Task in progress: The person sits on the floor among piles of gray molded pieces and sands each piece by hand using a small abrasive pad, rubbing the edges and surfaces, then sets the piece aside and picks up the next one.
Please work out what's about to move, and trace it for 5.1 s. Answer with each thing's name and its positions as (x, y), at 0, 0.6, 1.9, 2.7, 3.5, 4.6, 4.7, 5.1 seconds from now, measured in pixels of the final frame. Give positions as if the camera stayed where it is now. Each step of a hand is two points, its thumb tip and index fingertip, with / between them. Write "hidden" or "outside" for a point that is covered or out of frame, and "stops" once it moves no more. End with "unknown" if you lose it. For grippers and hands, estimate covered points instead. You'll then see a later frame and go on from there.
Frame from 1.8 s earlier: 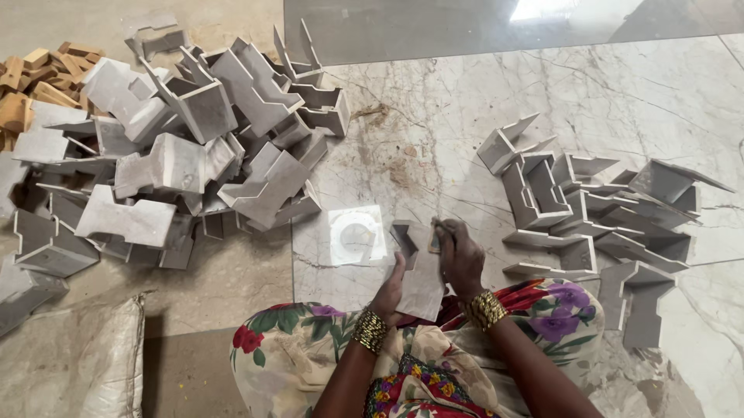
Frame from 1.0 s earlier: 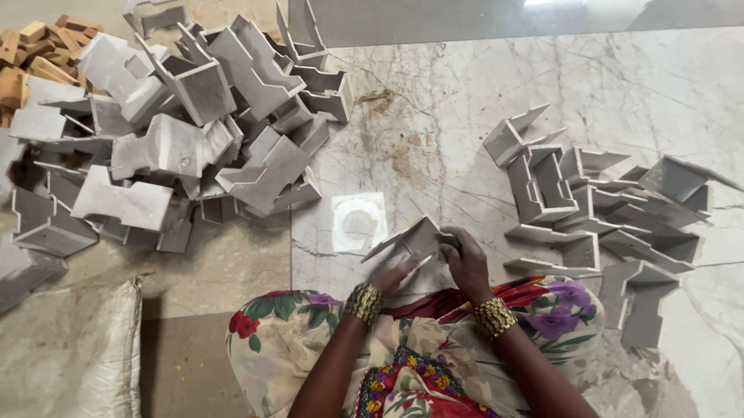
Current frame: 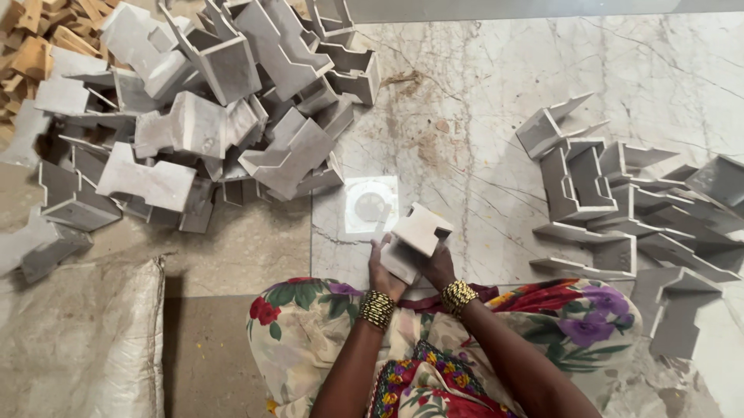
small abrasive pad: hidden hidden (411, 238) (408, 259) (453, 231) (402, 291) (424, 284) (478, 244)
gray U-shaped molded piece: (416, 242) (408, 240) (416, 237) (420, 236) (392, 244) (406, 243) (409, 244) (449, 243)
left hand: (371, 242)/(393, 232) (362, 233)/(391, 242) (374, 224)/(401, 231) (360, 242)/(395, 230) (350, 225)/(351, 225) (377, 239)/(390, 247) (398, 244)/(397, 237) (426, 245)/(433, 242)
right hand: (411, 244)/(407, 234) (413, 248)/(407, 243) (422, 254)/(410, 233) (402, 263)/(396, 247) (460, 231)/(458, 216) (423, 307)/(406, 292) (438, 290)/(428, 275) (472, 242)/(463, 236)

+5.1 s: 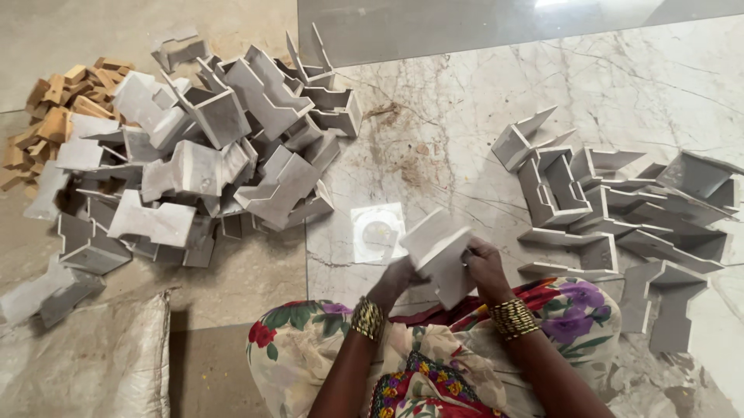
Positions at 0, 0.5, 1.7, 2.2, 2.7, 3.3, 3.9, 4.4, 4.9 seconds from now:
small abrasive pad: (467, 254) (462, 243) (455, 225) (458, 211) (452, 225) (432, 222) (445, 218) (451, 210) (430, 215)
gray U-shaped molded piece: (439, 255) (414, 252) (419, 244) (428, 235) (427, 237) (423, 243) (430, 244) (433, 240) (424, 246)
left hand: (417, 259)/(426, 256) (390, 250)/(396, 247) (378, 244)/(404, 242) (399, 231)/(413, 228) (402, 230)/(415, 229) (397, 233)/(417, 231) stops
right hand: (462, 253)/(452, 248) (472, 241)/(466, 228) (457, 223)/(454, 209) (460, 215)/(461, 203) (450, 217)/(453, 217) (426, 229)/(422, 220) (450, 215)/(448, 209) (450, 215)/(451, 211) (430, 228)/(425, 214)

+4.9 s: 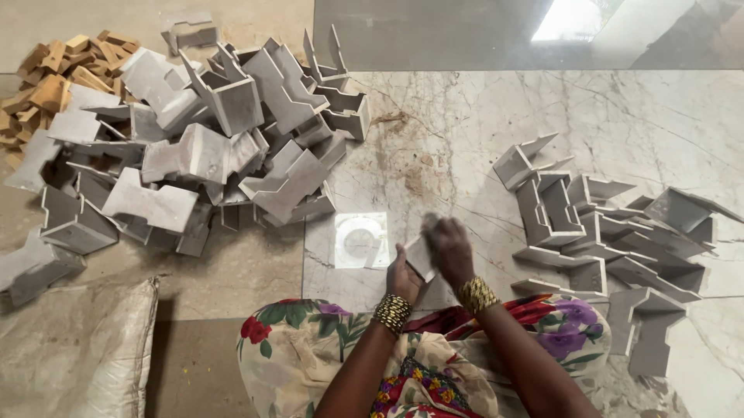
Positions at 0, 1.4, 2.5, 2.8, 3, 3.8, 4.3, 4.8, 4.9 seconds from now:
small abrasive pad: (430, 224) (393, 244) (404, 253) (412, 259) (401, 234) (423, 253) (421, 268) (419, 249) (416, 236)
gray U-shaped molded piece: (420, 255) (390, 264) (400, 262) (405, 259) (392, 252) (406, 263) (392, 250) stops
left hand: (397, 245)/(418, 242) (417, 289)/(403, 264) (420, 289)/(411, 265) (424, 287)/(416, 265) (414, 275)/(406, 258) (417, 282)/(412, 270) (400, 262)/(397, 262) (392, 260)/(382, 259) (399, 259)/(393, 256)
right hand: (429, 237)/(425, 223) (390, 255)/(388, 242) (409, 262)/(396, 248) (416, 275)/(408, 260) (405, 234)/(401, 227) (430, 252)/(427, 253) (422, 260)/(419, 255) (421, 252)/(415, 253) (426, 242)/(422, 236)

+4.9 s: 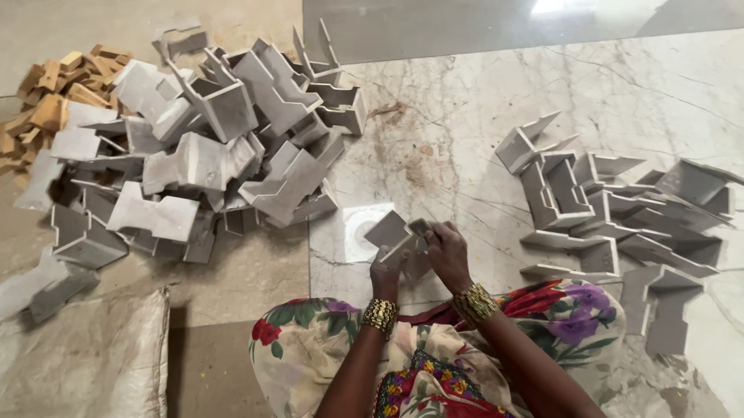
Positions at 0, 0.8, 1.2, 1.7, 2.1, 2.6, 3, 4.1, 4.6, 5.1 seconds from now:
small abrasive pad: (421, 229) (427, 291) (423, 295) (446, 248) (438, 214) (416, 237) (420, 260) (418, 264) (399, 257) (416, 206)
gray U-shaped molded piece: (395, 242) (405, 272) (406, 278) (414, 243) (408, 248) (406, 242) (408, 238) stops
left hand: (405, 252)/(400, 250) (366, 244)/(385, 255) (398, 247)/(412, 259) (399, 255)/(403, 257) (401, 262)/(400, 257) (395, 260)/(396, 258) (400, 255)/(403, 252) (396, 254)/(405, 253) (387, 241)/(406, 244) (403, 239)/(406, 247)
right hand: (432, 234)/(427, 228) (434, 287)/(425, 282) (429, 296)/(423, 287) (456, 248)/(451, 246) (441, 215)/(439, 208) (410, 244)/(414, 236) (425, 258)/(415, 251) (428, 277)/(410, 261) (413, 267)/(392, 260) (419, 206)/(410, 205)

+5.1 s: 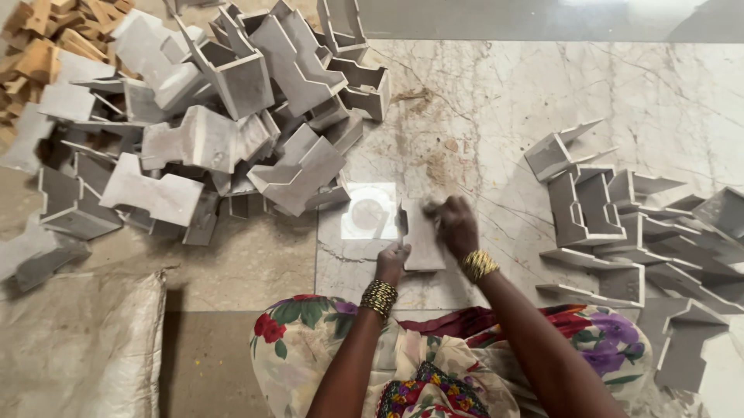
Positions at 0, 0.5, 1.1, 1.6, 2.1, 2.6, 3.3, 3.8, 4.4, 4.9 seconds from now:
small abrasive pad: (431, 209) (435, 271) (416, 201) (386, 167) (549, 191) (505, 219) (520, 236) (530, 229) (501, 232) (455, 252)
gray U-shaped molded piece: (421, 236) (422, 243) (404, 190) (378, 154) (368, 160) stops
gray U-shaped molded piece: (592, 195) (592, 195) (592, 195) (592, 195) (584, 185) (525, 193) (457, 244) (414, 234) (411, 228) (422, 241)
gray U-shaped molded piece: (584, 225) (584, 225) (584, 225) (584, 225) (591, 224) (536, 224) (491, 251) (493, 239) (549, 199) (549, 199)
left hand: (412, 240)/(413, 249) (414, 251)/(411, 252) (390, 214)/(388, 197) (362, 187)/(368, 182) (511, 203)/(514, 202) (471, 206)/(469, 205) (448, 239)/(421, 230) (397, 232)/(375, 224) (409, 250)/(403, 239) (420, 278)/(412, 257)
right hand: (435, 209)/(425, 207) (443, 272)/(436, 266) (417, 201)/(411, 195) (387, 163)/(378, 163) (549, 186)/(541, 182) (507, 209)/(510, 215) (517, 229)/(514, 226) (534, 226)/(525, 213) (504, 230)/(497, 227) (458, 254)/(449, 248)

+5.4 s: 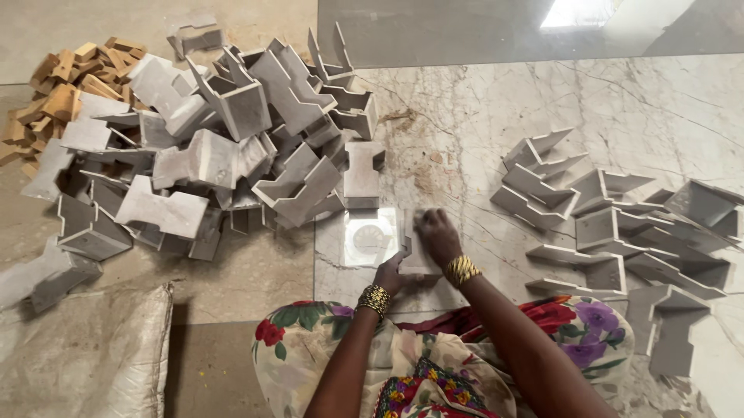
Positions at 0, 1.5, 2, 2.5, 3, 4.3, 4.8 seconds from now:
small abrasive pad: (423, 217) (425, 244) (449, 260) (448, 209) (429, 216) (429, 257) (436, 256)
gray U-shaped molded piece: (420, 244) (439, 235) (440, 243) (438, 240) (435, 251) (422, 236) (420, 240)
left hand: (425, 278)/(410, 249) (432, 268)/(424, 254) (428, 277)/(424, 256) (430, 274)/(423, 255) (434, 278)/(425, 259) (395, 232)/(412, 229) (412, 235)/(416, 231)
right hand: (419, 223)/(414, 209) (427, 257)/(422, 240) (453, 277)/(446, 254) (442, 214)/(440, 207) (429, 223)/(424, 209) (436, 268)/(426, 249) (443, 264)/(429, 247)

